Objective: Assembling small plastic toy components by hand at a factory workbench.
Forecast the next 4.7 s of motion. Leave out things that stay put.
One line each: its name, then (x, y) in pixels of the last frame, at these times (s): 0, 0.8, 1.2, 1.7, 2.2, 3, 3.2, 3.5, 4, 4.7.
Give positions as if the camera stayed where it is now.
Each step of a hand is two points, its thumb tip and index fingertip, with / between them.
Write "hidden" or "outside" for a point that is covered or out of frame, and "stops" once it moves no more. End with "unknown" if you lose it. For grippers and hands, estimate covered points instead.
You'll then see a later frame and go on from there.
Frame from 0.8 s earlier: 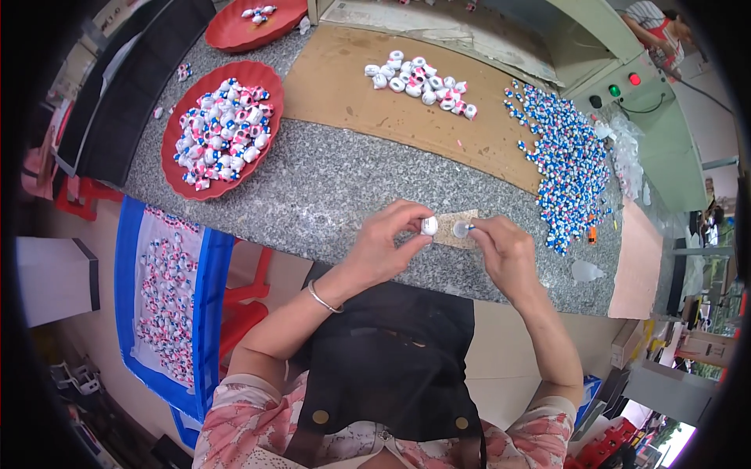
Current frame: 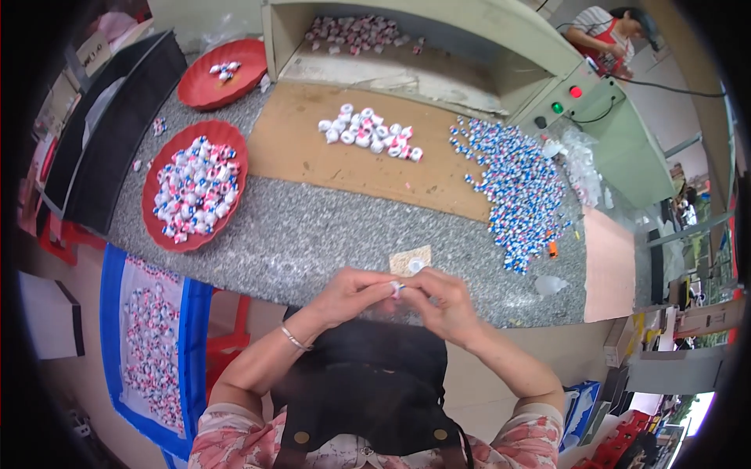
white and pink toy body: (331, 136) (331, 136) (340, 136) (367, 264) (365, 268) (405, 291) (404, 297) (367, 282) hidden hidden
white and pink toy body: (325, 125) (325, 125) (325, 125) (325, 125) (325, 125) (325, 125) (325, 125) (325, 125) (325, 125) (346, 226)
small blue toy cap: hidden hidden (461, 272) (465, 274) (419, 263) (418, 288) (413, 295) (379, 282) hidden hidden
small blue toy cap: hidden hidden (466, 184) (466, 184) (466, 184) (466, 184) (466, 184) (466, 184) (462, 221) (455, 276)
left hand: (391, 292)/(404, 283) (293, 152)/(293, 136) (345, 150)/(340, 135) (365, 275)/(373, 251) (370, 283)/(374, 256) (401, 294)/(413, 277) (403, 298)/(418, 291) (364, 283)/(374, 273) (275, 151)/(279, 127) (352, 239)/(354, 213)
right hand: (403, 293)/(400, 286) (472, 198)/(471, 192) (464, 277)/(463, 267) (468, 277)/(466, 270) (428, 265)/(424, 261) (422, 287)/(418, 282) (416, 297)/(412, 292) (397, 286)/(389, 271) (469, 203)/(468, 197) (459, 280)/(455, 272)

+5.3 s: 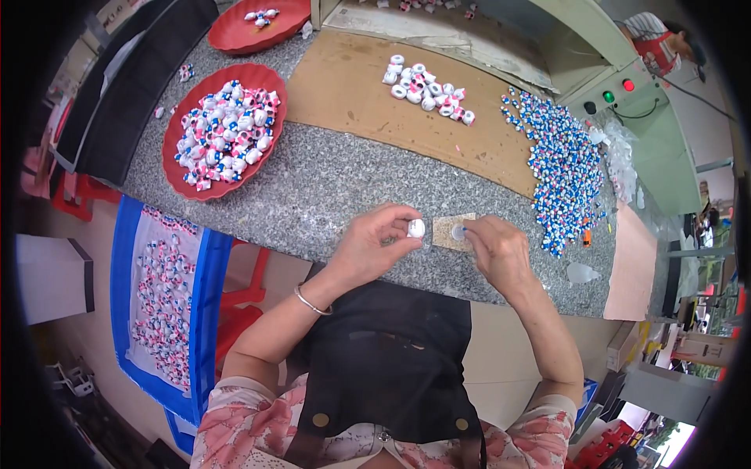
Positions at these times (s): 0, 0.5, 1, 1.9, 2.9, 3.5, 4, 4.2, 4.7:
white and pink toy body: (415, 229) (453, 250) (437, 256) hidden hidden hidden hidden hidden hidden
white and pink toy body: (390, 77) (390, 77) (390, 77) (390, 77) (419, 229) (433, 225) (450, 258) (449, 258) (398, 211)
small blue toy cap: (465, 230) (465, 246) (445, 255) hidden hidden hidden hidden hidden hidden
small blue toy cap: hidden hidden hidden hidden (471, 238) (469, 228) (452, 258) (451, 256) (411, 212)
left hand: (417, 243)/(422, 218) (445, 258)/(456, 237) (429, 259)/(444, 254) (381, 87)/(388, 76) (414, 244)/(423, 220) (430, 241)/(435, 218) (439, 260)/(454, 253) (437, 257)/(452, 255) (400, 218)/(411, 204)
right hand: (471, 234)/(468, 229) (467, 251)/(463, 244) (444, 260)/(443, 253) (526, 186)/(525, 172) (478, 245)/(478, 238) (473, 234)/(470, 226) (458, 261)/(456, 254) (454, 262)/(452, 256) (474, 215)/(471, 193)

